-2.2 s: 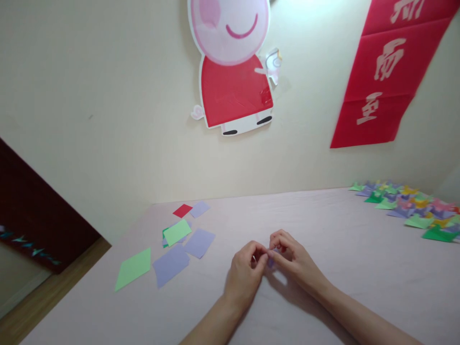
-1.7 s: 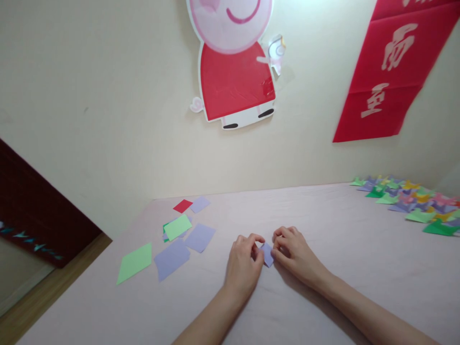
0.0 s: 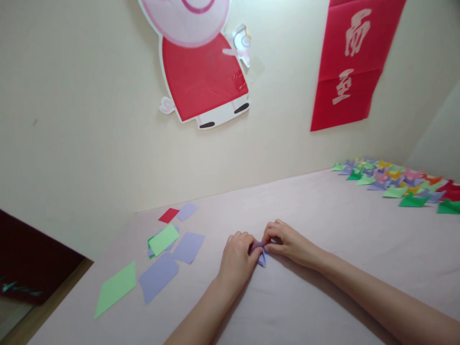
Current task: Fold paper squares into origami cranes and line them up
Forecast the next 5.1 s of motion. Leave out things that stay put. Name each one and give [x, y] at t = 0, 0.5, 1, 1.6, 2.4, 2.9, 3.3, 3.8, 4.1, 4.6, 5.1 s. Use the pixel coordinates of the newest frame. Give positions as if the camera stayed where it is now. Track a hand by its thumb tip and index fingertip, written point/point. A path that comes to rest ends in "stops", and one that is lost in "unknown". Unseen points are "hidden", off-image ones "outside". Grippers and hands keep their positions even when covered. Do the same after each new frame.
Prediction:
small folded purple paper: [261, 254] [259, 255] [259, 254] [255, 245] stops
left hand: [257, 246]/[258, 252] [254, 242]/[259, 250] [259, 243]/[258, 244] [251, 229]/[250, 230] [262, 243]/[262, 235] [259, 233]/[259, 235] [255, 233]/[254, 236] [257, 231]/[255, 235] [256, 231]/[253, 235] [258, 231]/[257, 238] [254, 229]/[255, 237]
right hand: [265, 246]/[265, 250] [261, 249]/[262, 246] [258, 247]/[262, 246] [257, 237]/[261, 240] [257, 236]/[253, 240] [256, 231]/[256, 234] [255, 230]/[260, 237] [255, 227]/[263, 236] [261, 218]/[265, 231] [255, 230]/[260, 237] [255, 227]/[260, 235]

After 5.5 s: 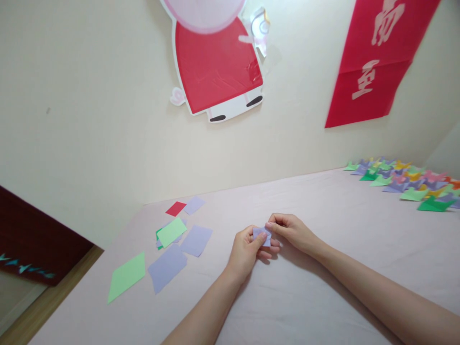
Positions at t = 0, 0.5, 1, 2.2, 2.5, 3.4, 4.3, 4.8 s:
small folded purple paper: [263, 236] [255, 226] [263, 247] [267, 248] [269, 246] [262, 244] [262, 244] [262, 225]
left hand: [272, 231]/[269, 236] [256, 230]/[258, 231] [270, 258]/[267, 250] [261, 242]/[266, 247] [263, 241]/[266, 245] [258, 232]/[263, 238] [261, 232]/[263, 236] [266, 231]/[260, 222]
right hand: [265, 224]/[273, 234] [276, 208]/[279, 219] [273, 246]/[266, 247] [271, 239]/[269, 243] [271, 235]/[269, 242] [261, 235]/[266, 239] [263, 236]/[266, 241] [267, 227]/[271, 230]

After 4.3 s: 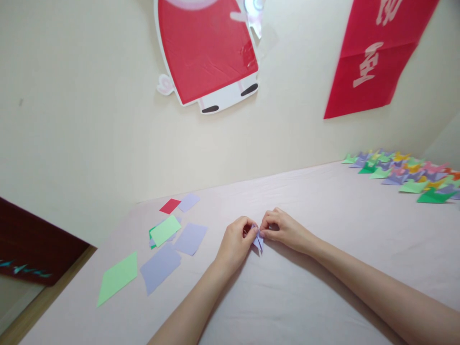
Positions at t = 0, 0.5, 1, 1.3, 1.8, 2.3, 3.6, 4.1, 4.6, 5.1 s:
small folded purple paper: [258, 241] [258, 222] [257, 225] [258, 226] [262, 233] [262, 226] [261, 222] [256, 227] [260, 234] [261, 234]
left hand: [257, 229]/[259, 232] [262, 228]/[256, 218] [264, 230]/[265, 224] [264, 233]/[266, 226] [267, 237]/[269, 231] [264, 225]/[264, 228] [259, 219]/[259, 225] [268, 226]/[268, 232] [254, 239]/[256, 225] [281, 264]/[265, 234]
right hand: [259, 232]/[262, 237] [263, 223]/[267, 227] [262, 226]/[268, 233] [262, 226]/[267, 233] [266, 229]/[258, 235] [264, 226]/[259, 222] [268, 209]/[271, 218] [262, 220]/[271, 230] [264, 223]/[270, 231] [267, 225]/[265, 213]

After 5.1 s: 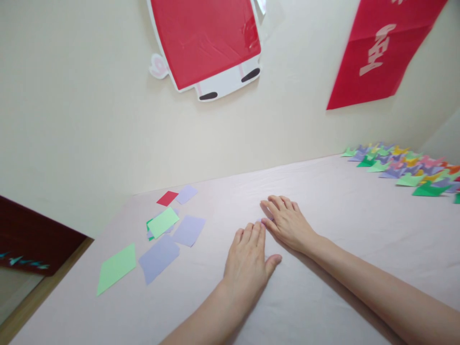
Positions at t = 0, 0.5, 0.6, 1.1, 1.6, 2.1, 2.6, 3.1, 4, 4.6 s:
small folded purple paper: [258, 226] [259, 225] [259, 225] [264, 223] [263, 225] [262, 226] [263, 223] [264, 226] [257, 211] [257, 215]
left hand: [278, 255]/[263, 226] [261, 254]/[246, 231] [260, 246]/[247, 227] [263, 229]/[264, 223] [257, 224]/[259, 226] [259, 223]/[259, 228] [256, 221]/[256, 225] [262, 222]/[262, 228] [257, 215]/[257, 218] [261, 218]/[260, 221]
right hand: [265, 218]/[263, 205] [271, 214]/[263, 203] [271, 214]/[263, 202] [273, 216]/[266, 220] [269, 224]/[267, 225] [266, 222]/[268, 224] [267, 218]/[269, 221] [266, 220]/[270, 225] [261, 212]/[261, 214] [261, 213]/[263, 216]

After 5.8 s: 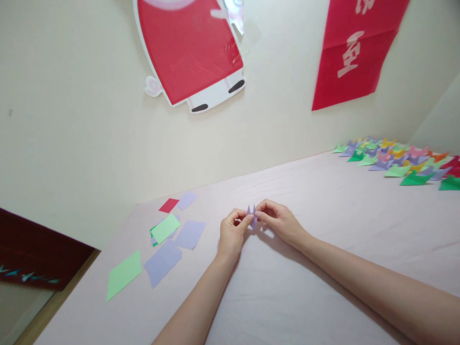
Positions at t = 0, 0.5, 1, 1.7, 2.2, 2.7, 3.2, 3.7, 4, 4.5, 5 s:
small folded purple paper: [252, 216] [250, 215] [253, 214] [256, 214] [256, 214] [256, 213] [253, 214] [256, 217] [254, 215] [252, 211] [258, 207]
left hand: [254, 216]/[254, 219] [250, 215]/[251, 219] [252, 215]/[255, 216] [252, 214]/[253, 216] [252, 213]/[253, 215] [254, 216]/[256, 221] [253, 216]/[254, 222] [256, 216]/[257, 225] [256, 216]/[256, 224] [258, 216]/[259, 219] [262, 217]/[266, 226]

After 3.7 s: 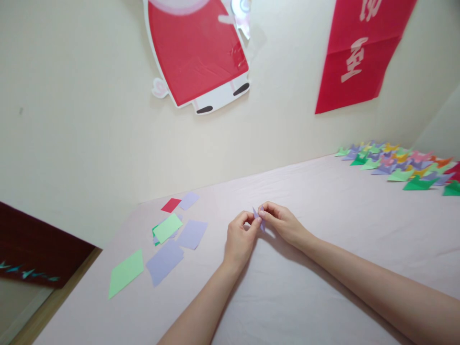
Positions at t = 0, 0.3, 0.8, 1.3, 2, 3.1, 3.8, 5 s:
small folded purple paper: [259, 218] [257, 216] [254, 212] [260, 209] [263, 214] stops
left hand: [259, 218]/[259, 226] [259, 218]/[259, 225] [261, 218]/[262, 221] [265, 219]/[269, 227] [260, 216]/[257, 213] [256, 213]/[257, 214] [256, 212]/[256, 219] [260, 217]/[257, 221]

